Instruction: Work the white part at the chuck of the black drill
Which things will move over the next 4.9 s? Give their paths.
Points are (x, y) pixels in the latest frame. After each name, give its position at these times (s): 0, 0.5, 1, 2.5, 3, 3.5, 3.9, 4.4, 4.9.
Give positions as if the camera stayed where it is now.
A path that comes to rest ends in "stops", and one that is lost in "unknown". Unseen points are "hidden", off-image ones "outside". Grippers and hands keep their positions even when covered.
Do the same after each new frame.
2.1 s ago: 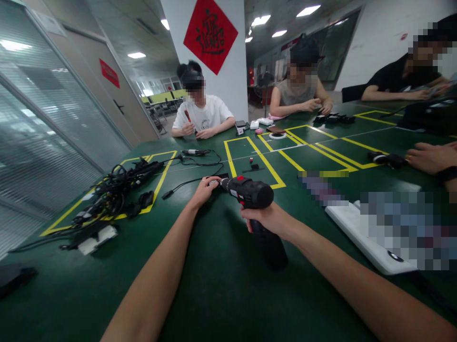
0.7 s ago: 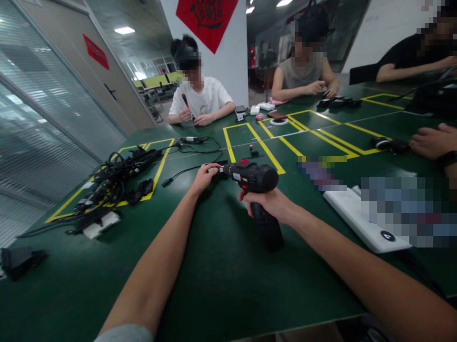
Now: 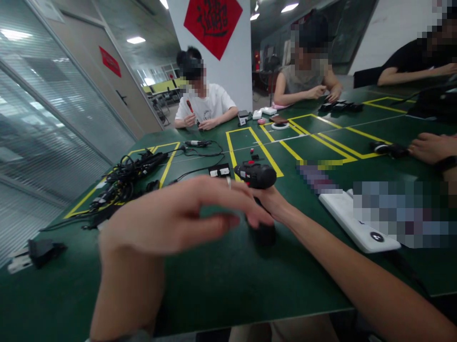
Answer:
black cordless drill: (257, 187) (259, 185) (258, 184) (253, 194) (254, 193) (251, 192) stops

